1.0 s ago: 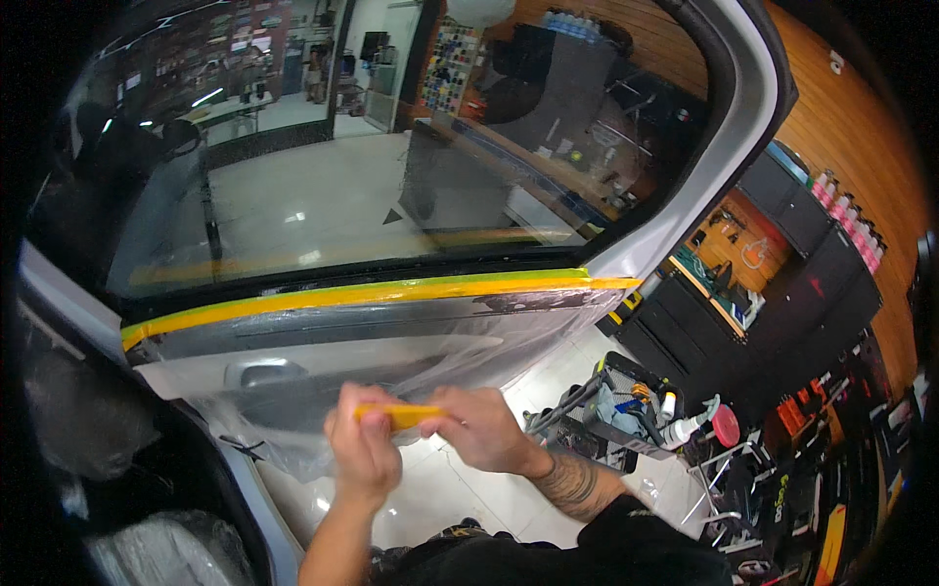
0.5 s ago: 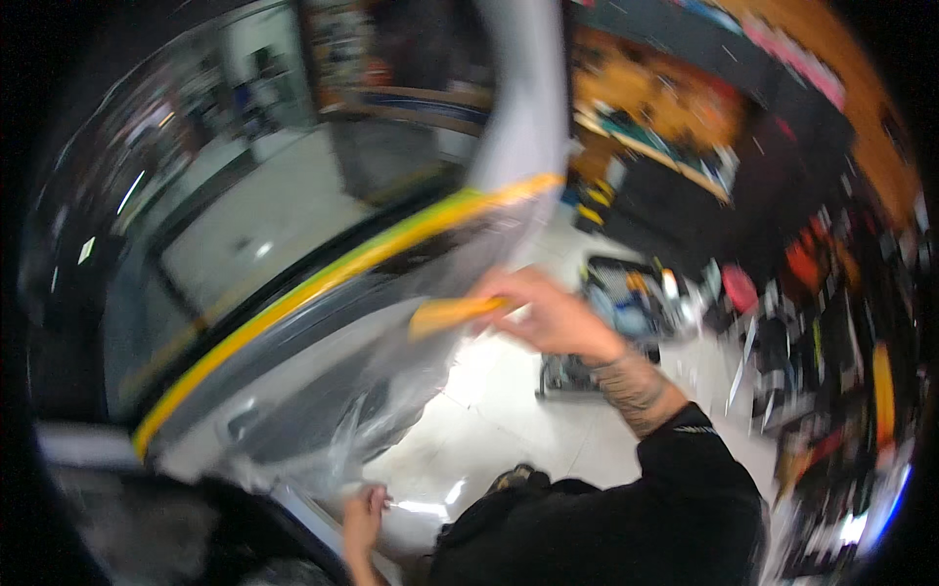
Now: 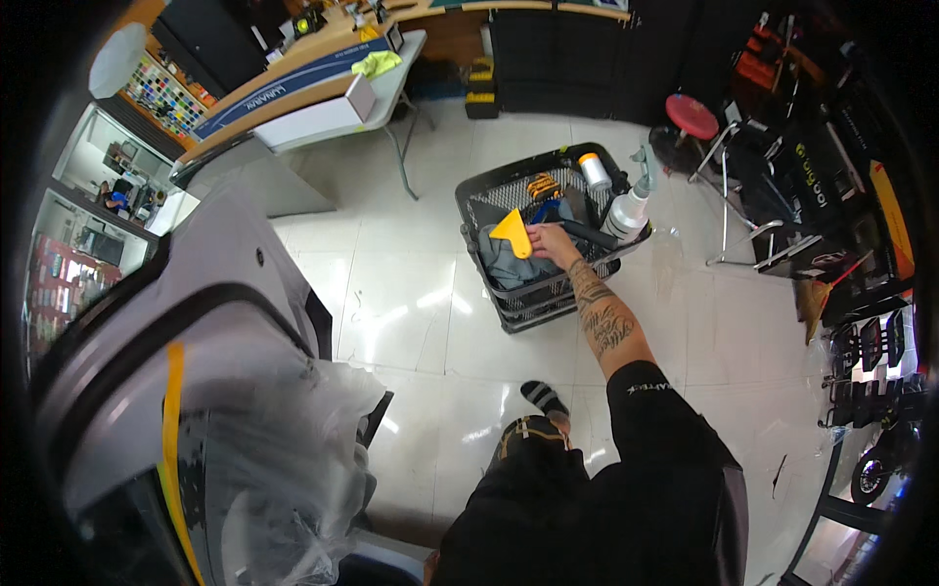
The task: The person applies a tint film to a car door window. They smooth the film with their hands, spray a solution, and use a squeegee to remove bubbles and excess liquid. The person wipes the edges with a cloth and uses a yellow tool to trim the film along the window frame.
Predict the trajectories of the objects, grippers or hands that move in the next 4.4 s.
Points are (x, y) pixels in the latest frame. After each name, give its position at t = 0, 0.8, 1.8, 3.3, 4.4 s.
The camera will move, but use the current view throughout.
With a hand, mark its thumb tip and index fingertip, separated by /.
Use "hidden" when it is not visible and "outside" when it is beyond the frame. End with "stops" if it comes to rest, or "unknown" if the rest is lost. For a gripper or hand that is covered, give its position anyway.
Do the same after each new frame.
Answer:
gray cloth: (511, 264) (547, 247) (512, 268) (453, 507) outside
left hand: (442, 551)/(446, 552) (467, 538)/(469, 536) (538, 291)/(527, 287) (423, 547)/(436, 547) outside
right hand: (533, 230)/(525, 234) (581, 202)/(580, 198) (543, 259)/(547, 259) (445, 481)/(437, 481) outside

